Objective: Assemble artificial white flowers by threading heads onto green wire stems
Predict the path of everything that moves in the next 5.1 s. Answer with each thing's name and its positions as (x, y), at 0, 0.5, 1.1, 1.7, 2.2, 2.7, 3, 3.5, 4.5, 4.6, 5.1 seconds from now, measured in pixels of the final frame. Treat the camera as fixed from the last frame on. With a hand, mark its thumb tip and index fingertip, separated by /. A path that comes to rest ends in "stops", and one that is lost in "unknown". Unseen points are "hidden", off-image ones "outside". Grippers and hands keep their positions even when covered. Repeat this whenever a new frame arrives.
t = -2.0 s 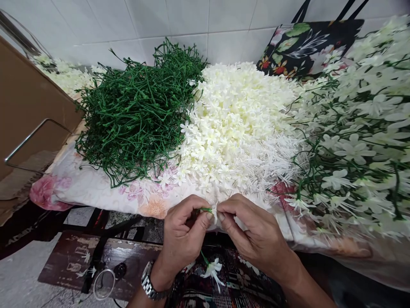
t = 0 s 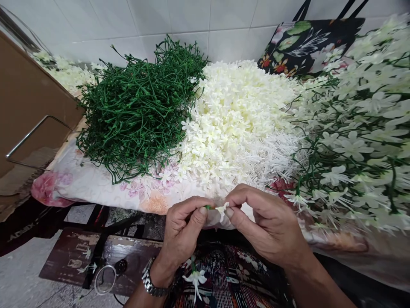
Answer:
green wire stem with a white flower: (193, 257) (195, 259) (202, 258) (192, 258) (196, 256) (199, 255) (192, 260) (210, 255) (229, 227) (244, 214) hidden
white flower head: (222, 210) (220, 208) (217, 204) (216, 205) (215, 205) (211, 199) (216, 201) (218, 204) (276, 217) (316, 219) hidden
left hand: (207, 207)/(217, 212) (215, 207)/(218, 225) (213, 203)/(213, 224) (207, 204)/(213, 210) (209, 203)/(215, 214) (207, 199)/(214, 209) (210, 204)/(217, 210) (207, 204)/(217, 208) (196, 189)/(204, 184) (199, 183)/(209, 180) (201, 181)/(208, 186)
right hand: (230, 207)/(228, 214) (229, 206)/(223, 212) (223, 201)/(221, 209) (226, 208)/(222, 195) (223, 204)/(218, 208) (217, 199)/(213, 204) (220, 199)/(218, 204) (223, 200)/(222, 207) (279, 215)/(277, 221) (334, 227)/(335, 225) unknown

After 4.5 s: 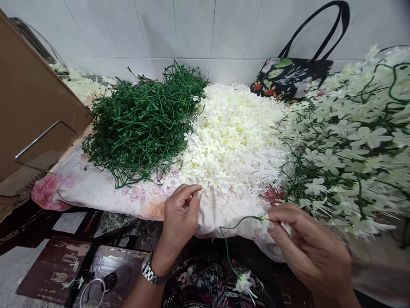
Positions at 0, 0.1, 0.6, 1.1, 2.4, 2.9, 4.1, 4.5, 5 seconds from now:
green wire stem with a white flower: (225, 231) (239, 219) hidden hidden hidden hidden hidden hidden hidden
white flower head: (266, 221) (300, 222) hidden hidden hidden hidden hidden hidden hidden
white flower head: hidden hidden hidden (214, 198) (214, 213) (215, 212) (218, 200) stops
left hand: (196, 195)/(203, 191) (199, 190)/(208, 187) (201, 188)/(207, 192) (207, 197)/(213, 202) (216, 211)/(213, 212) (212, 211)/(217, 214) (143, 150)/(150, 139) (150, 176)/(162, 167) (180, 207)/(190, 192)
right hand: (269, 220)/(267, 224) (315, 230)/(314, 226) unknown

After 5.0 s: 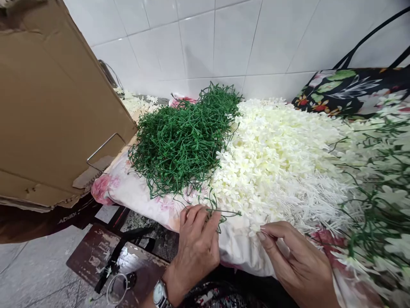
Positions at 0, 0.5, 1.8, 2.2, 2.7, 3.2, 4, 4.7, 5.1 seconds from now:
green wire stem: (213, 214) (207, 212) (211, 202) (211, 209) (207, 210) (207, 212) (203, 211) (192, 217) (194, 223)
left hand: (209, 226)/(220, 211) (192, 216)/(205, 202) (203, 197)/(208, 195) (198, 195)/(206, 196) (198, 190)/(197, 193) (201, 186)/(195, 174) (194, 199)/(192, 196) (172, 197)/(168, 191) (179, 205)/(177, 200)
right hand: (265, 234)/(263, 235) (263, 234)/(262, 237) (262, 235)/(260, 238) (263, 233)/(261, 238) (265, 234)/(261, 239) (264, 235)/(263, 240) (224, 218)/(220, 227) (231, 217)/(228, 227) (247, 226)/(241, 229)

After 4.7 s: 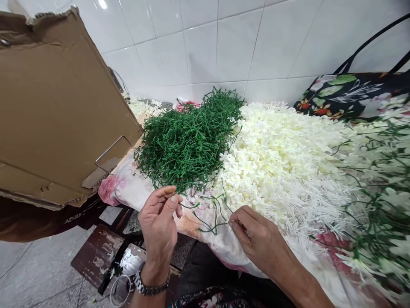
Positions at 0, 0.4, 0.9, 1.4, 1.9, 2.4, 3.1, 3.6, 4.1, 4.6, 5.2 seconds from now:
white flower head: hidden hidden (248, 243) (254, 261) (259, 257) (260, 254) (261, 249) (260, 247) (259, 244) (257, 243) (259, 248)
green wire stem: (197, 216) (200, 221) (238, 247) (244, 279) (251, 288) (253, 293) (256, 249) stops
left hand: (178, 196)/(174, 191) (185, 204)/(183, 199) (232, 241)/(233, 237) (241, 243)/(244, 250) (249, 247)/(246, 257) (247, 250)/(253, 258) (249, 247)/(256, 257) (248, 245)/(255, 255) (249, 243)/(256, 255) (247, 243)/(254, 255) (247, 246)/(255, 255)
right hand: (235, 217)/(232, 227) (251, 226)/(245, 229) (257, 243)/(250, 248) (263, 259)/(257, 265) (269, 259)/(266, 265) (268, 260)/(263, 266) (268, 255)/(265, 258) (267, 252)/(263, 255) (265, 251)/(261, 253) (264, 251)/(260, 255) (266, 256)/(262, 249)

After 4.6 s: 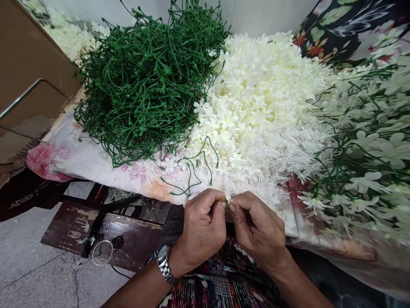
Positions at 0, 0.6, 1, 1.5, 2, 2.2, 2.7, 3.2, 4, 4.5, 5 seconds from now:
right hand: (235, 206)/(230, 210) (237, 211)/(233, 206) (243, 207)/(235, 210) (239, 206)/(231, 210) (238, 206)/(232, 208) (239, 218)/(237, 208) (239, 207)/(233, 212) (239, 205)/(231, 209) (234, 202)/(226, 205) (240, 206)/(237, 206) (238, 209)/(235, 211)

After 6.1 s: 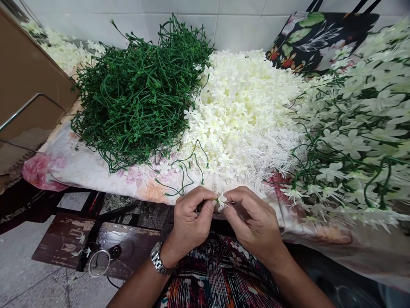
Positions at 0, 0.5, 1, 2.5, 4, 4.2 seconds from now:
white flower head: (222, 202) (220, 201) (221, 203) (220, 199) (213, 243) (195, 226)
green wire stem: (217, 203) hidden hidden hidden (218, 218) (198, 200)
left hand: (213, 200)/(220, 206) (211, 198)/(218, 204) (213, 200)/(219, 210) (212, 195)/(219, 207) (217, 209)/(225, 218) (206, 197)/(208, 205)
right hand: (229, 202)/(224, 204) (225, 201)/(221, 203) (226, 203)/(223, 206) (225, 197)/(219, 204) (224, 218)/(212, 215) (243, 187)/(234, 181)

